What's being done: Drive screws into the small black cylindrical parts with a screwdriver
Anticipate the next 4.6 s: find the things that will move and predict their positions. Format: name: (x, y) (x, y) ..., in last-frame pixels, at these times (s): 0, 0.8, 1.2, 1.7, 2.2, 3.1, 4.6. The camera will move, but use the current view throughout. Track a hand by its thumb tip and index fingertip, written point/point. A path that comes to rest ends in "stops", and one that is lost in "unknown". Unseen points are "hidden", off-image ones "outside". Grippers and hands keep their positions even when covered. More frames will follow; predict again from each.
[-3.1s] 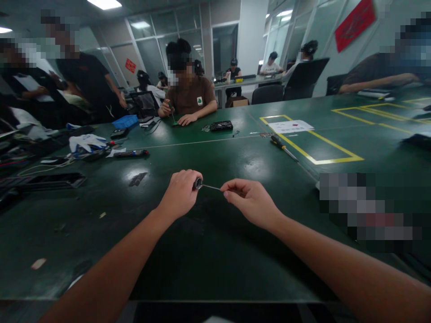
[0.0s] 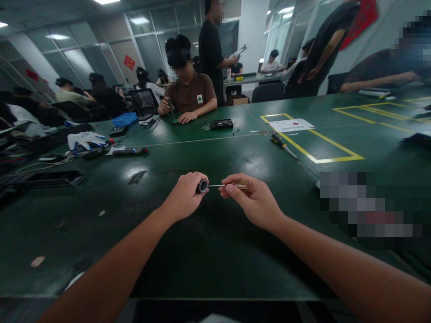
amber-handled screwdriver: (228, 186) (228, 182) (229, 182) (229, 184) (229, 184) (228, 189) (226, 195)
right hand: (225, 186)/(222, 183) (229, 176)/(227, 179) (229, 181)/(227, 180) (228, 183)/(225, 181) (229, 182)/(226, 181) (222, 192)/(217, 190) (221, 198)/(212, 197)

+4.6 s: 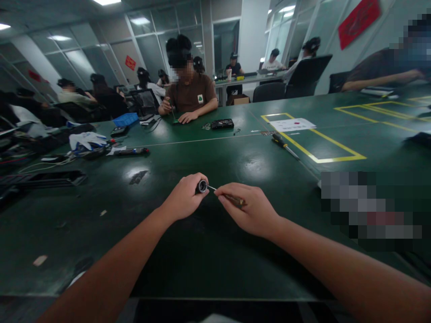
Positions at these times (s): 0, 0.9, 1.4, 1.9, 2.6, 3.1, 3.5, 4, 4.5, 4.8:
amber-handled screwdriver: (226, 196) (227, 191) (228, 189) (228, 181) (227, 183) (227, 181) (225, 185) stops
right hand: (221, 198)/(212, 197) (220, 193)/(216, 193) (221, 191)/(218, 189) (233, 173)/(231, 177) (227, 178)/(224, 180) (230, 174)/(228, 178) (222, 184)/(219, 183) (221, 187)/(219, 185) stops

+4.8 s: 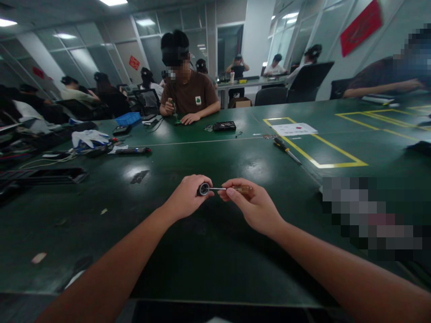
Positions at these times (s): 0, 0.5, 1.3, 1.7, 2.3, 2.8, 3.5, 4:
right hand: (225, 190)/(223, 187) (233, 182)/(229, 183) (232, 178)/(229, 181) (233, 177)/(231, 182) (225, 190)/(222, 190) (227, 192)/(222, 192) (225, 188)/(226, 187) (225, 190)/(225, 189)

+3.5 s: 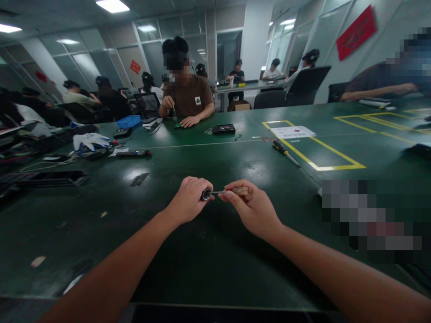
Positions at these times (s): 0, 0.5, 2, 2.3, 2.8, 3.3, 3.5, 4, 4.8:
right hand: (224, 191)/(225, 190) (225, 193)/(224, 192) (224, 190)/(223, 189) (227, 186)/(227, 187) (225, 189)/(224, 192) (223, 192)/(222, 194) (223, 194)/(220, 195) (226, 189)/(224, 191) (223, 196)/(220, 197)

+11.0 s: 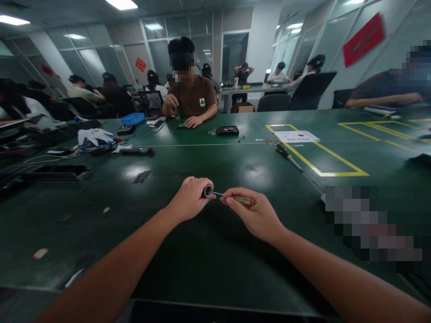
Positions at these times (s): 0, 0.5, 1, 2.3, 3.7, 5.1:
amber-handled screwdriver: (232, 197) (231, 200) (232, 188) (231, 196) (233, 193) (231, 197)
left hand: (214, 196)/(212, 192) (212, 194)/(211, 192) (206, 192)/(212, 191) (210, 192)/(213, 187) (209, 193)/(213, 189) (206, 192)/(212, 191)
right hand: (226, 199)/(222, 200) (228, 196)/(219, 197) (235, 185)/(229, 184) (229, 199)/(223, 195) (230, 196)/(224, 192) (227, 199)/(221, 197)

